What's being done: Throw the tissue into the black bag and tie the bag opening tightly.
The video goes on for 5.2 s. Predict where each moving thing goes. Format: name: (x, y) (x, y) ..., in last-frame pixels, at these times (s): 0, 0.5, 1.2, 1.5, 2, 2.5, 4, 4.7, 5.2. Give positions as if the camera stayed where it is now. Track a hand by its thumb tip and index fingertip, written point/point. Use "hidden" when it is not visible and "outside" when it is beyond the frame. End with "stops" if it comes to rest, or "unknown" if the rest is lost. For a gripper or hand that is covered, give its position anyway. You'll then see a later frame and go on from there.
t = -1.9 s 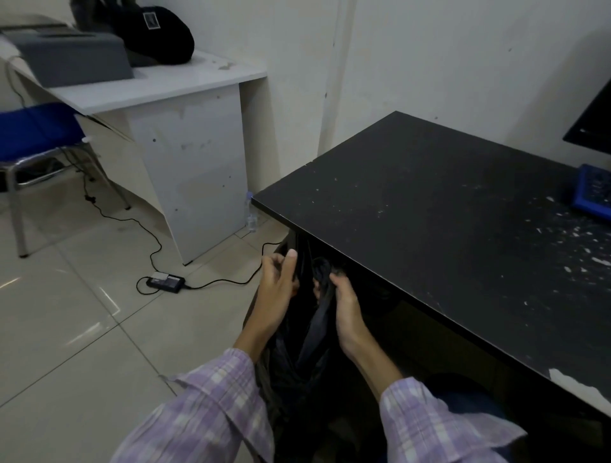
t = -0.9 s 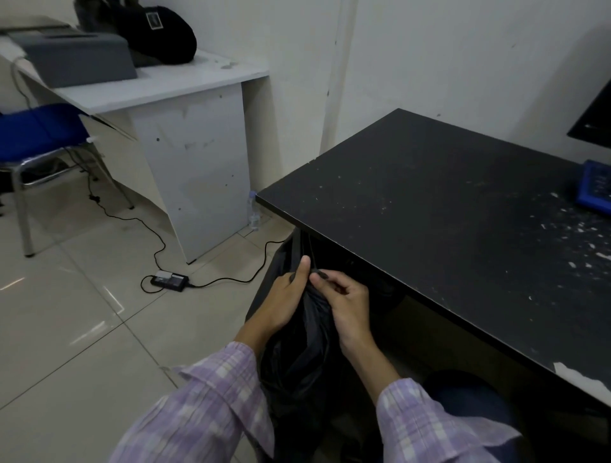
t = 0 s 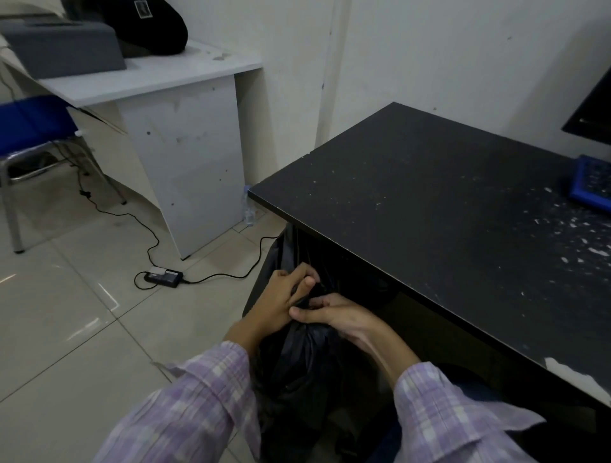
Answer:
black plastic bag: (298, 368) (292, 368) (294, 363) (297, 359) (301, 360) (301, 362) (298, 360) (309, 369) (310, 375)
left hand: (312, 277)/(318, 283) (325, 294)/(307, 299) (312, 300)/(299, 302) (312, 296)/(305, 304) (279, 278)/(294, 268) (298, 270)/(309, 265) (309, 264)/(316, 280) (305, 273)/(304, 283) (324, 303)/(314, 300)
right hand: (289, 314)/(290, 316) (304, 305)/(306, 311) (319, 297)/(312, 297) (308, 306)/(315, 307) (358, 281)/(339, 275) (281, 311)/(287, 287) (305, 282)/(304, 274) (293, 318)/(303, 307) (300, 326)/(311, 325)

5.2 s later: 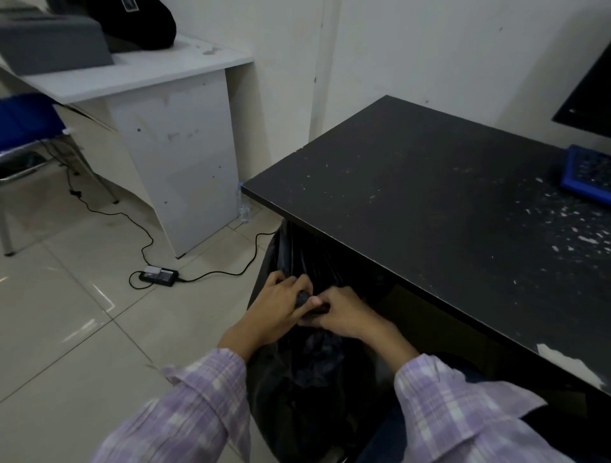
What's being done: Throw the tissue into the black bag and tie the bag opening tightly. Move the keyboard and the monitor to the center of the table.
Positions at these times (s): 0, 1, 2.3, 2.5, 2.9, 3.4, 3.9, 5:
black plastic bag: (307, 368) (306, 368) (285, 354) (288, 356) (295, 379) (311, 297) hidden hidden
blue and black keyboard: (589, 173) (589, 173) (589, 173) (589, 173) (589, 173) (589, 173) (589, 173) outside
left hand: (320, 297)/(310, 294) (307, 306)/(292, 307) (278, 319)/(263, 335) (281, 315)/(273, 314) (296, 294)/(295, 290) (499, 251)/(495, 249) outside (605, 207)/(577, 156)
right hand: (297, 320)/(308, 319) (302, 288)/(302, 295) (314, 255)/(320, 263) (319, 266)/(320, 259) (337, 289)/(331, 278) (545, 289)/(534, 274) outside outside

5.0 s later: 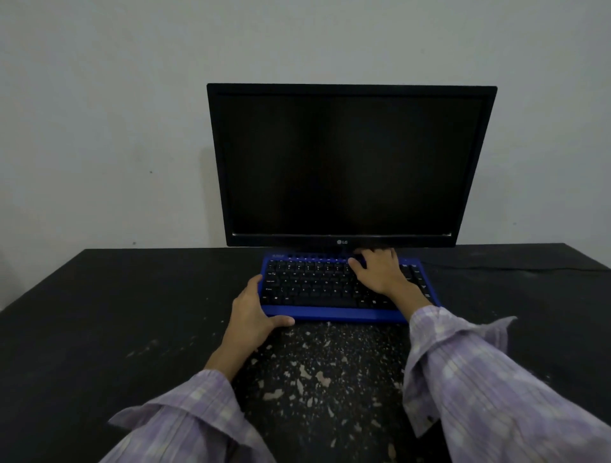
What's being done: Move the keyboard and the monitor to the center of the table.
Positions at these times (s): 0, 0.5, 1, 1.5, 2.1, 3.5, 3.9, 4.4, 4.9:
blue and black keyboard: (346, 288) (346, 330) (351, 348) (351, 349) (355, 350) (355, 350) (351, 347) (346, 335) (348, 327)
left hand: (296, 320)/(261, 272) (287, 378)/(242, 311) (279, 416)/(245, 338) (282, 415)/(247, 341) (249, 266)/(236, 258) (233, 237)/(218, 236) (281, 361)/(242, 316) (281, 388)/(255, 329) (284, 373)/(260, 320)
right hand: (349, 260)/(355, 252) (349, 296)/(351, 292) (366, 328)/(372, 304) (413, 386)/(413, 337) (424, 267)/(441, 256) (428, 251)/(439, 244) (420, 377)/(433, 334) (410, 382)/(423, 331) (409, 370)/(422, 323)

